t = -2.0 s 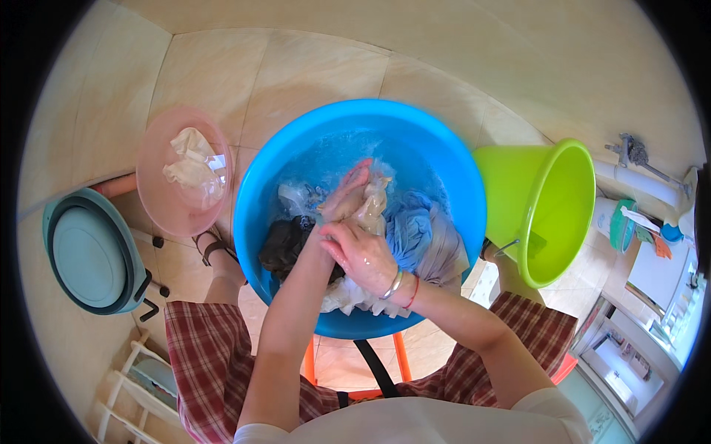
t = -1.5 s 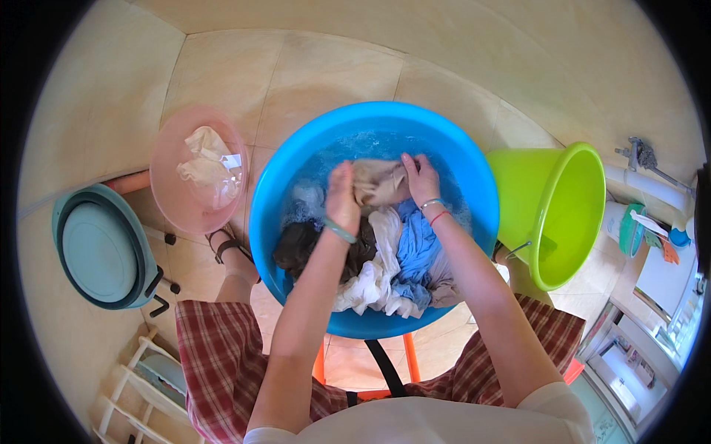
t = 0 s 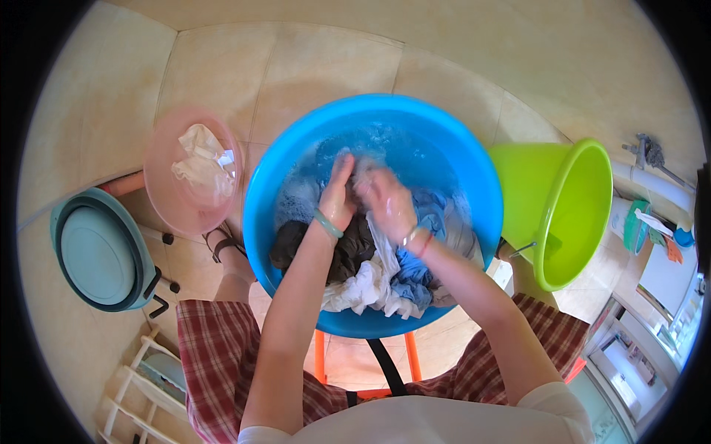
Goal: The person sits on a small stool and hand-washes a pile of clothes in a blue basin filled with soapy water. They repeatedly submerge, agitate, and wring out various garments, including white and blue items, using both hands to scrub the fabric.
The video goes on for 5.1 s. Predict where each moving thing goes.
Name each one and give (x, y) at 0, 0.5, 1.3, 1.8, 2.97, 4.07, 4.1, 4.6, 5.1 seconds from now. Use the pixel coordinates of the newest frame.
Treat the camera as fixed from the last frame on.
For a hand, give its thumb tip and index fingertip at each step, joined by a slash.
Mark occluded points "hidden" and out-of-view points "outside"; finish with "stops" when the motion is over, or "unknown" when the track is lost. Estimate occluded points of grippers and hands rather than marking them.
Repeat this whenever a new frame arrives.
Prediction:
beige garment: (362, 183) (378, 199) (383, 208) (380, 179) (364, 178) (375, 166) stops
lime green bucket: (554, 211) (554, 211) (554, 211) (554, 211) (554, 211) (617, 136) (602, 110) outside outside
left hand: (347, 159)/(354, 152) (363, 174)/(381, 185) (365, 162)/(382, 174) (341, 162)/(358, 157) (360, 186)/(343, 169) (530, 217)/(515, 138) (528, 217)/(512, 126) (318, 95)/(321, 51) (346, 109)/(335, 48)
right hand: (364, 190)/(368, 183) (371, 177)/(379, 181) (326, 265)/(338, 262) (409, 155)/(411, 162) (409, 196)/(413, 173) (576, 341)/(526, 318) (572, 365)/(511, 348) unknown

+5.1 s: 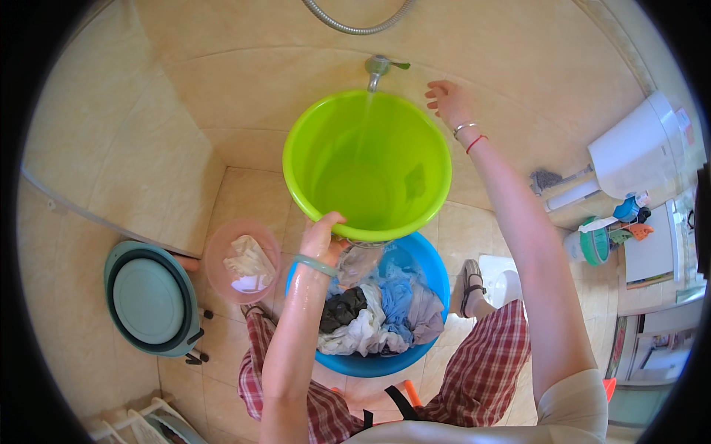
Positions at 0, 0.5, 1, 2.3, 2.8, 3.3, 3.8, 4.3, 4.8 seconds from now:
lime green bucket: (367, 166) (369, 168) (371, 165) (510, 234) (516, 335) (513, 364) (521, 360) (499, 257) (487, 239)
left hand: (343, 214)/(337, 198) (342, 218)/(339, 203) (345, 214)/(343, 200) (493, 278)/(491, 264) (507, 304)/(491, 306) (499, 338)/(497, 330) (501, 336)/(496, 328) (483, 263)/(462, 235) (457, 252)/(446, 234)
right hand: (435, 87)/(429, 87) (416, 71)/(422, 62) (408, 70)/(412, 63) (518, 301)/(516, 297) (534, 323)/(532, 322) (530, 335)/(525, 332) (530, 328)/(526, 325) (514, 291)/(512, 290) (491, 287)/(489, 277)

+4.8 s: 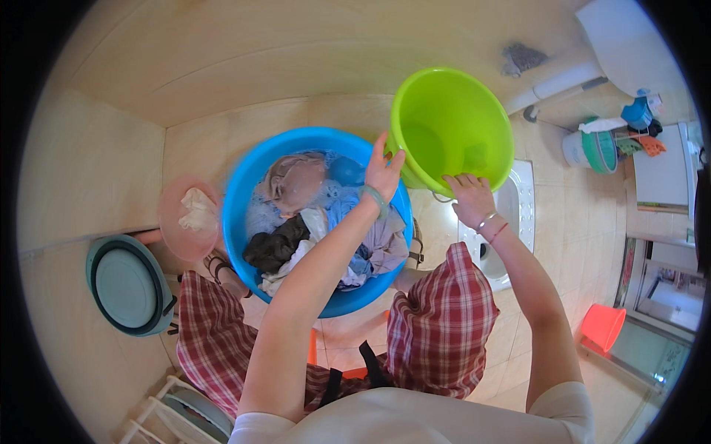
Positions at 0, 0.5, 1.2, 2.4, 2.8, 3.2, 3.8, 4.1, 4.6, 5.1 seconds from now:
beige garment: (294, 181) (295, 181) (278, 207) (275, 202) (278, 200) (285, 193) (278, 194) (286, 195) (283, 179) (291, 192)
left hand: (400, 152)/(384, 132) (281, 200)/(278, 193) (274, 180)/(294, 182) (268, 187)/(286, 186) (266, 188)/(278, 186) (267, 195)/(279, 195) (258, 181)/(256, 183) (266, 169)/(272, 183) (254, 171)/(268, 171) (277, 180)/(293, 177)
right hand: (455, 193)/(450, 180) (317, 176)/(313, 156) (272, 240)/(269, 228) (269, 236)/(265, 222) (271, 192)/(275, 191) (312, 190)/(314, 187) (244, 231)/(250, 228) (293, 179)/(296, 193) (297, 157)/(303, 169) (273, 220)/(276, 215)

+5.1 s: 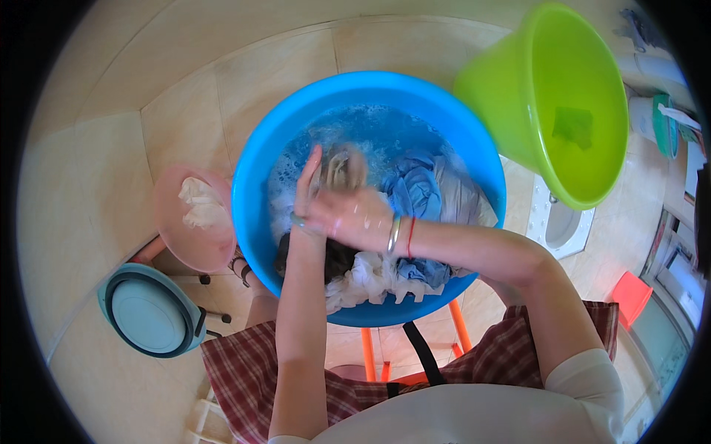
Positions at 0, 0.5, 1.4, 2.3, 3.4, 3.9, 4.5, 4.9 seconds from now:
beige garment: (340, 174) (341, 181) (336, 219) (424, 232) (381, 251) (446, 158) (541, 120) (541, 120)
white ruffled garment: (370, 280) (370, 280) (370, 280) (370, 280) (370, 280) (370, 280) (370, 280) (379, 267)
left hand: (312, 151)/(335, 141) (310, 155)/(321, 150) (315, 213)/(332, 195) (408, 293)/(450, 290) (413, 267)/(403, 255) (469, 196)/(437, 146) (387, 240)/(384, 228) (369, 287)/(363, 280)
right hand: (317, 223)/(321, 214) (336, 149)/(341, 150) (342, 281)/(333, 268) (459, 182)/(400, 175) (375, 225)/(380, 262) (498, 126)/(473, 127) (549, 138)/(501, 112) (387, 240)/(395, 228)

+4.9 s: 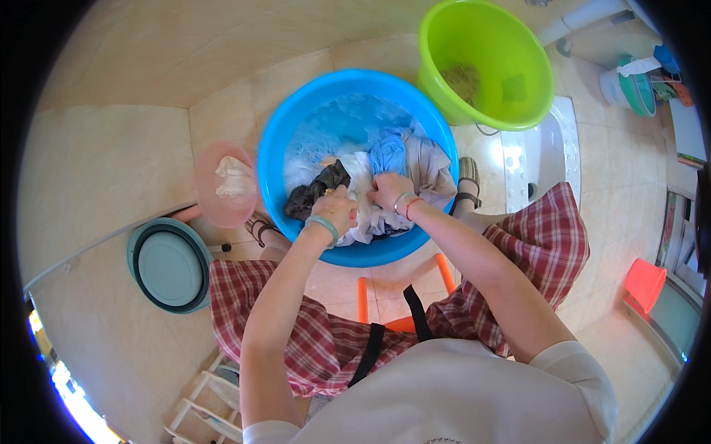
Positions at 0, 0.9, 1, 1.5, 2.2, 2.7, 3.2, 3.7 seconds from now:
white shirt with orange and navy print: (325, 162) (329, 169) (328, 167) (327, 159) (217, 231) (343, 170) (312, 157) (301, 158)
white ruffled garment: (362, 211) (368, 225) (369, 225) (365, 226) (356, 222) stops
left hand: (354, 226)/(349, 220) (356, 224)/(361, 213) (360, 224)/(361, 212) (358, 221)/(359, 209) (254, 150)/(299, 146) (334, 161)/(355, 163) (273, 139)/(286, 133) (260, 146)/(269, 139)
right hand: (369, 193)/(377, 187) (342, 156)/(343, 148) (337, 161)/(339, 149) (352, 149)/(357, 155) (313, 119)/(310, 132) (350, 139)/(357, 150) (415, 168)/(426, 171) (338, 132)/(340, 131)

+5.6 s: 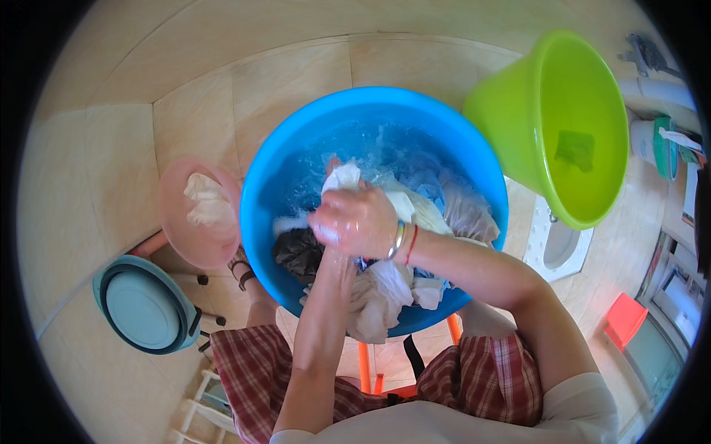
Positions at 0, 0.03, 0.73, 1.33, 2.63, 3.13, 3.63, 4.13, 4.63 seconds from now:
white shirt with orange and navy print: (367, 200) (365, 201) (363, 201) (364, 209) (373, 212) (359, 184) (363, 221) (370, 189) (342, 191)
left hand: (338, 173)/(357, 171) (341, 177)/(359, 175) (334, 157)/(339, 145) (333, 168)/(357, 176) (340, 181)/(328, 190) (332, 169)/(320, 160) unknown
right hand: (329, 212)/(339, 211) (338, 192)/(346, 193) (338, 219)/(343, 207) (348, 173)/(353, 170) (331, 197)/(335, 196) (373, 160)/(376, 150) (302, 282)/(310, 272) (370, 148)/(380, 143) (343, 187)/(337, 180)

